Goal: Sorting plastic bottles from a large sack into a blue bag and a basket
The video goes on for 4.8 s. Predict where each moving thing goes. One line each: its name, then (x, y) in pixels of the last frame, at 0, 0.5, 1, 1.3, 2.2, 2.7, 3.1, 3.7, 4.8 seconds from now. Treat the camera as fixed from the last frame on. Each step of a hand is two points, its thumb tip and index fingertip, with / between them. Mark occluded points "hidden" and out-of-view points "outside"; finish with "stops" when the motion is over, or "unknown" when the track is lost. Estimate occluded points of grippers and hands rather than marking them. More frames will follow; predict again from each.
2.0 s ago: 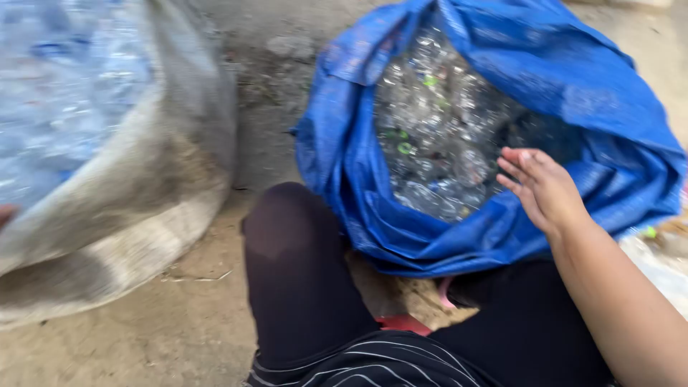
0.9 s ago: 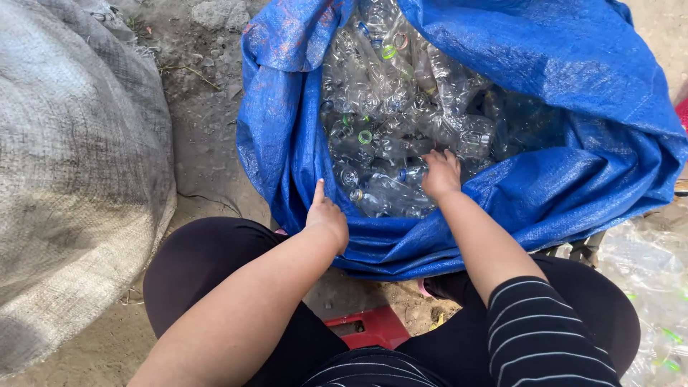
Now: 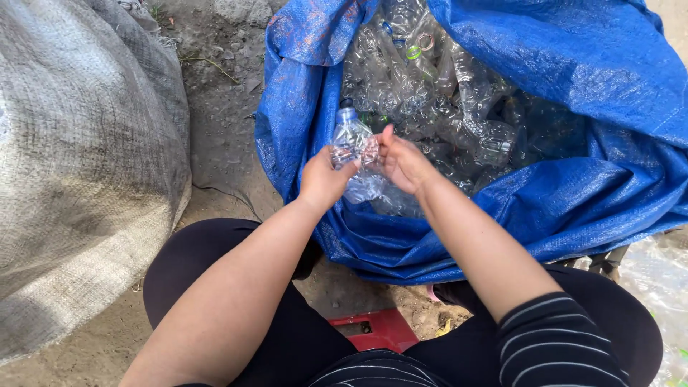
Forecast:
bunch of small clear bottles with blue neck rings: (355, 154) (349, 240) (352, 248) (350, 253) (363, 198) (368, 128) (297, 74) (289, 65) (371, 123)
left hand: (360, 165)/(340, 154) (345, 232)/(347, 220) (341, 246)/(342, 221) (342, 251)/(343, 222) (359, 188)/(357, 185) (387, 146)/(359, 139) (333, 89)/(298, 97) (329, 78)/(294, 89) (375, 150)/(352, 129)
right hand: (387, 131)/(373, 139) (398, 164)/(401, 154) (414, 147)/(416, 138) (357, 189)/(360, 179) (449, 109)/(454, 98) (389, 139)/(391, 125) (371, 184)/(376, 170) (380, 195)/(381, 187) (400, 112)/(400, 104)

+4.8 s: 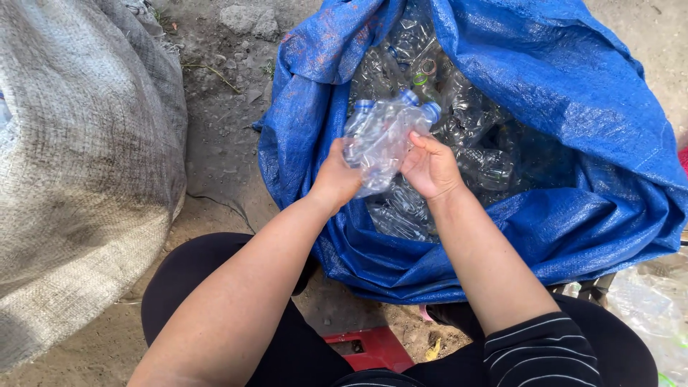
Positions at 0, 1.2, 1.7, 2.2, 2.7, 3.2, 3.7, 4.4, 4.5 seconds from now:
bunch of small clear bottles with blue neck rings: (384, 142) (302, 70) (300, 62) (385, 167) (389, 225) (383, 218) (377, 217) (360, 209) (361, 210)
left hand: (383, 168)/(360, 145) (323, 78)/(277, 77) (324, 69)/(275, 69) (373, 188)/(367, 147) (379, 239)/(384, 198) (364, 234)/(370, 197) (364, 233)/(372, 193) (369, 213)/(374, 198) (370, 213)/(375, 198)
right hand: (411, 134)/(412, 126) (348, 127)/(359, 127) (357, 133)/(364, 135) (432, 149)/(437, 125) (419, 198)/(411, 175) (399, 103)/(406, 71) (378, 126)/(384, 113) (432, 83)/(413, 60) (429, 68)/(435, 47)

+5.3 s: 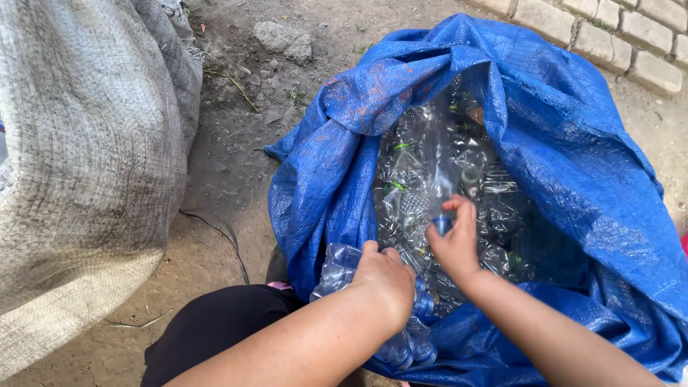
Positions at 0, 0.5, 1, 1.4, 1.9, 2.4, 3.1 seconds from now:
large clear bottle with blue neck ring: (443, 167) (417, 193) (408, 195) (426, 152) (415, 160) (406, 158) (407, 158)
left hand: (386, 308)/(391, 282) (381, 314)/(389, 289) (365, 323)/(378, 285) (362, 321)/(377, 285) (366, 320)/(376, 289) (369, 318)/(378, 289) (367, 330)/(381, 290)
right hand: (435, 226)/(447, 207) (437, 210)/(460, 191) (409, 206)/(444, 190) (429, 155)/(443, 144) (421, 157)/(441, 148) (403, 150)/(424, 140) (410, 155)/(415, 154)

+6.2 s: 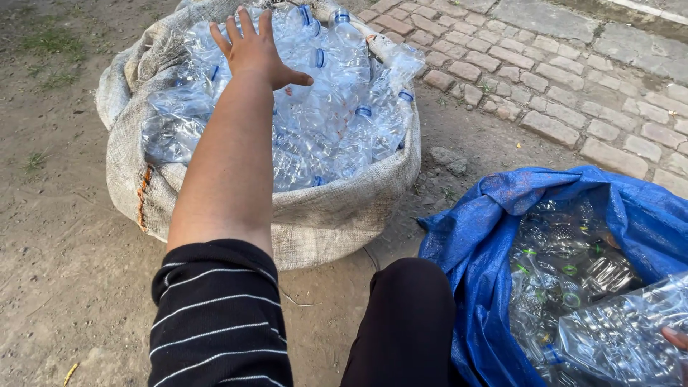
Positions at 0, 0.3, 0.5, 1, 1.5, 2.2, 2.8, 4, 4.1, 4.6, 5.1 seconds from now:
large clear bottle with blue neck ring: hidden (627, 313) (612, 246) (421, 66) (337, 117) (335, 119) (326, 122) (331, 127) (327, 128) (331, 137) (347, 137)
large white woven sack: (269, 134) (269, 134) (269, 134) (259, 128) (247, 125) (251, 124) (247, 127) (266, 127) (267, 127) (274, 129) (276, 135)
left hand: (308, 80)/(267, 12) (347, 141)/(327, 116) (342, 191)/(342, 168) (334, 182)/(336, 178) (333, 173)/(330, 177) (334, 175)/(328, 174) (325, 174)/(317, 173) (327, 176)/(320, 176) (327, 176)/(321, 175) (334, 167)/(322, 158) (368, 163)/(365, 135)

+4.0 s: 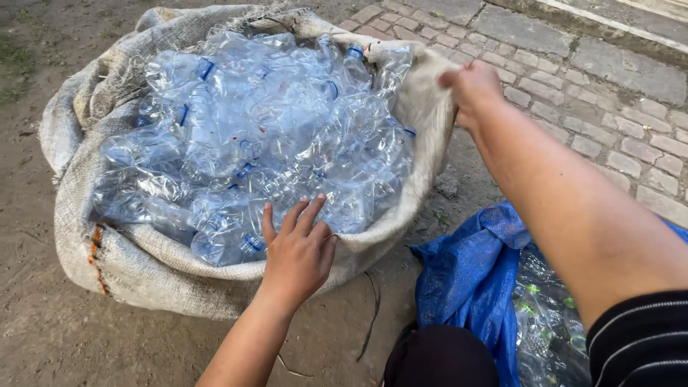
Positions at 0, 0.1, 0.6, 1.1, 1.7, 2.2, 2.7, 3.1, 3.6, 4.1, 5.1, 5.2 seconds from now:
large clear bottle with blue neck ring: (333, 177) (328, 178) (333, 188) (353, 187) (330, 186) (330, 186) (330, 186) (330, 186) hidden hidden hidden hidden
large white woven sack: (249, 163) (250, 162) (257, 161) (261, 165) (251, 141) (259, 151) (235, 138) (297, 176) stops
bunch of clear bottles with green neck rings: hidden hidden hidden hidden hidden hidden hidden hidden (530, 306) (513, 298) (615, 323) outside
left hand: (332, 238)/(323, 238) (331, 238)/(324, 237) (338, 225)/(323, 214) (377, 211)/(372, 177) (191, 234)/(186, 240) (133, 236)/(132, 247) (168, 241)/(141, 236) (287, 238)/(271, 215) (514, 298)/(513, 279) (509, 281)/(506, 266) (510, 258)/(517, 246) (513, 250)/(520, 239)
right hand: (447, 80)/(449, 75) (429, 103)/(433, 105) (442, 88)/(439, 89) (410, 124)/(422, 105) (397, 173)/(409, 156) (436, 150)/(437, 143) (453, 191)/(446, 169) (648, 308)/(641, 292) (535, 349)/(548, 340) (461, 300)/(481, 312) (509, 307)/(535, 308) (560, 329)/(587, 329)

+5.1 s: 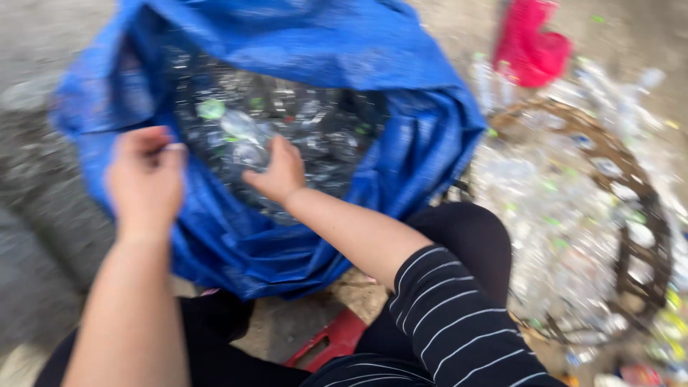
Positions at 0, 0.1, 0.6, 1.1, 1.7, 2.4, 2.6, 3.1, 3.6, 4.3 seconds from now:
bunch of clear bottles with green neck rings: (245, 140) (284, 124) (621, 147) hidden hidden hidden hidden hidden hidden hidden
textured clear bottle with green neck ring: hidden hidden hidden (294, 151) (277, 137) (294, 131) (290, 116) (286, 114) stops
left hand: (173, 150)/(162, 134) (163, 142)/(149, 128) (166, 153)/(154, 140) (186, 140)/(174, 126) (166, 150)/(154, 136) (178, 151)/(169, 136) (187, 155)/(179, 141) (189, 154)/(186, 142) (195, 156)/(192, 143) (202, 158)/(198, 146)
right hand: (250, 173)/(270, 148) (276, 157)/(295, 131) (588, 165)/(590, 160) (450, 139)/(451, 118) (279, 149)/(282, 129) (306, 103)/(328, 102) (304, 103)/(322, 103) (302, 112)/(325, 106) (296, 108)/(325, 106) (305, 97)/(327, 96)

